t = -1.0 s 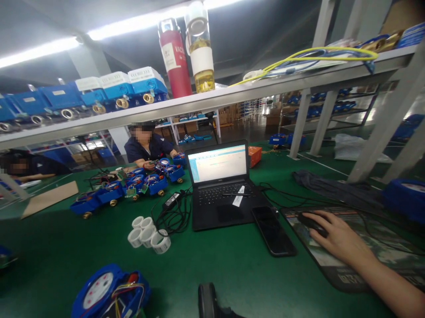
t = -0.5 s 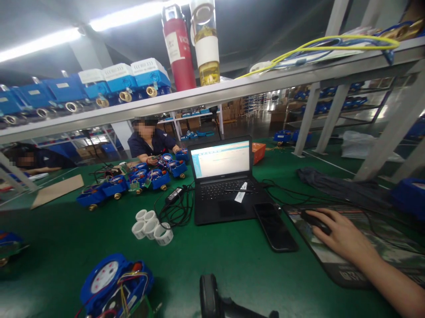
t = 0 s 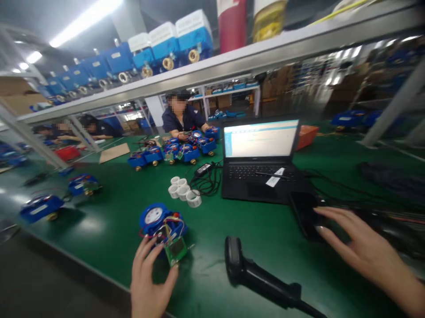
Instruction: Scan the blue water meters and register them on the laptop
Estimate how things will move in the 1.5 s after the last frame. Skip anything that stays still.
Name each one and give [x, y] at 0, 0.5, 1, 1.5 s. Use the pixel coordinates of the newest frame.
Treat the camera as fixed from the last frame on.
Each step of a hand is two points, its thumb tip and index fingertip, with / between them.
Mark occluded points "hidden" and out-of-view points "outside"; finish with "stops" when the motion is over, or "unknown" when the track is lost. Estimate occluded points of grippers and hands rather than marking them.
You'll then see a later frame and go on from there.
black handheld barcode scanner: [256, 274] [232, 280] hidden hidden
left hand: [169, 261]/[162, 246] [168, 269]/[169, 248] [159, 252]/[157, 234] [153, 252]/[151, 234]
right hand: [319, 232]/[312, 212] [242, 290]/[236, 271] unknown

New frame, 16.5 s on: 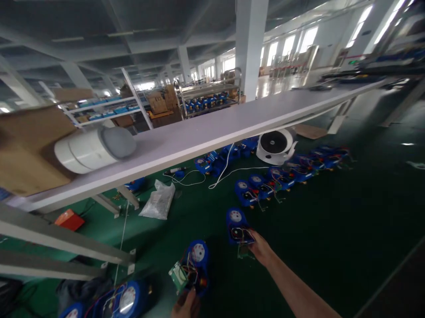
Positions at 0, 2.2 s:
blue water meter with green circuit board: [195, 268] [208, 212]
blue water meter with green circuit board: [238, 228] [224, 208]
blue water meter with green circuit board: [72, 312] outside
left hand: [198, 277]/[195, 282] outside
right hand: [247, 228]/[246, 229] [188, 299]/[188, 302]

